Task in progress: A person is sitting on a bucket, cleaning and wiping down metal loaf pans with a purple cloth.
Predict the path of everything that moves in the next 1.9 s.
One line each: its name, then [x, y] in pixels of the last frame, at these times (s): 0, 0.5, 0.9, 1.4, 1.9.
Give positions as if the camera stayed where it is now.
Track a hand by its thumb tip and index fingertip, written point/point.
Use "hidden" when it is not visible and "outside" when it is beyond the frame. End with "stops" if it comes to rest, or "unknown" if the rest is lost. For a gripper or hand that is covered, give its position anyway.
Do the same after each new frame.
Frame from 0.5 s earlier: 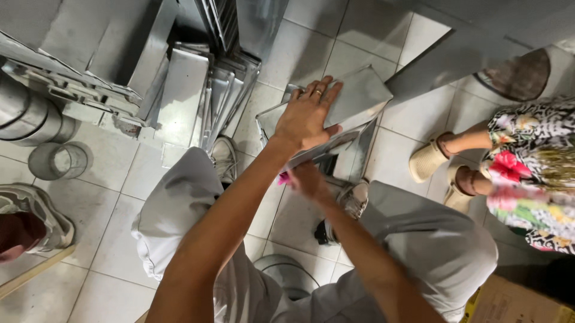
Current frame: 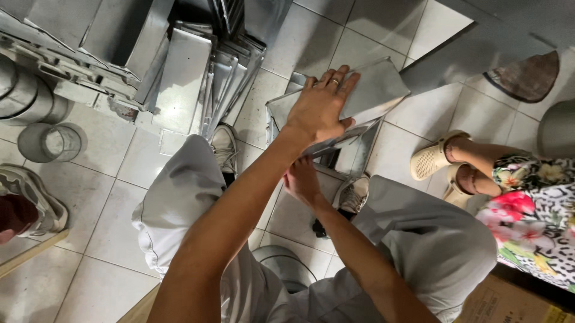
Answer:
metal loaf pan: [341, 104] [339, 107] [330, 100] stops
purple cloth: [287, 179] [296, 162] [303, 149] [298, 153] [279, 163]
left hand: [353, 130]/[357, 82] [346, 137]/[362, 86] [343, 124]/[350, 74] stops
right hand: [289, 180]/[294, 177] [283, 163]/[283, 152] [310, 153]/[312, 139] [309, 155]/[307, 142] [281, 164]/[281, 151]

